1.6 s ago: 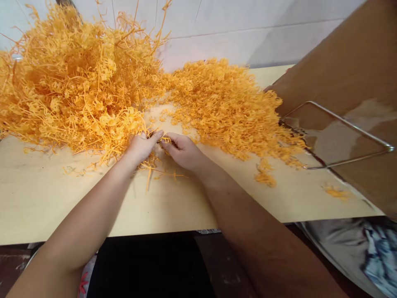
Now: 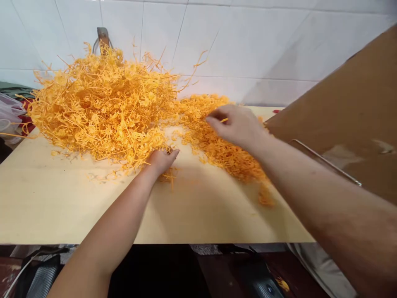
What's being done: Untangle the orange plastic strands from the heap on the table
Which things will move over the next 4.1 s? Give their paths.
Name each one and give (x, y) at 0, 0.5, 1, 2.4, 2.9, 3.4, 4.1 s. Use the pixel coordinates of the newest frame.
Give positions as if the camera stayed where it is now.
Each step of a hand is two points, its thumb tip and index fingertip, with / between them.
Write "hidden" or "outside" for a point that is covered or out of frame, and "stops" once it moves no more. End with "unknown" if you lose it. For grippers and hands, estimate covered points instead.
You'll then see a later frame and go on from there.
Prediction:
tangled orange plastic strand bunch: (167, 164) (164, 163) (168, 158) (160, 162) (155, 164) (155, 170) (151, 169)
small orange plastic sprigs: hidden hidden (183, 133) hidden hidden hidden (193, 136)
right hand: (207, 120)/(207, 125) (152, 145)/(158, 143) (180, 126)/(183, 130) (161, 153)/(168, 161) (158, 161)/(167, 167) (171, 166)/(174, 172) (187, 134)/(185, 134)

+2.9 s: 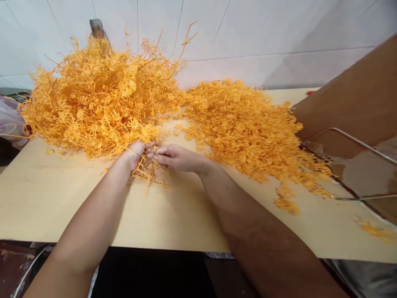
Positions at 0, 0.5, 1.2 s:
tangled orange plastic strand bunch: (149, 162) (144, 170) (147, 168)
right hand: (151, 159)/(161, 166) (158, 166)/(166, 172) (186, 128)/(185, 128)

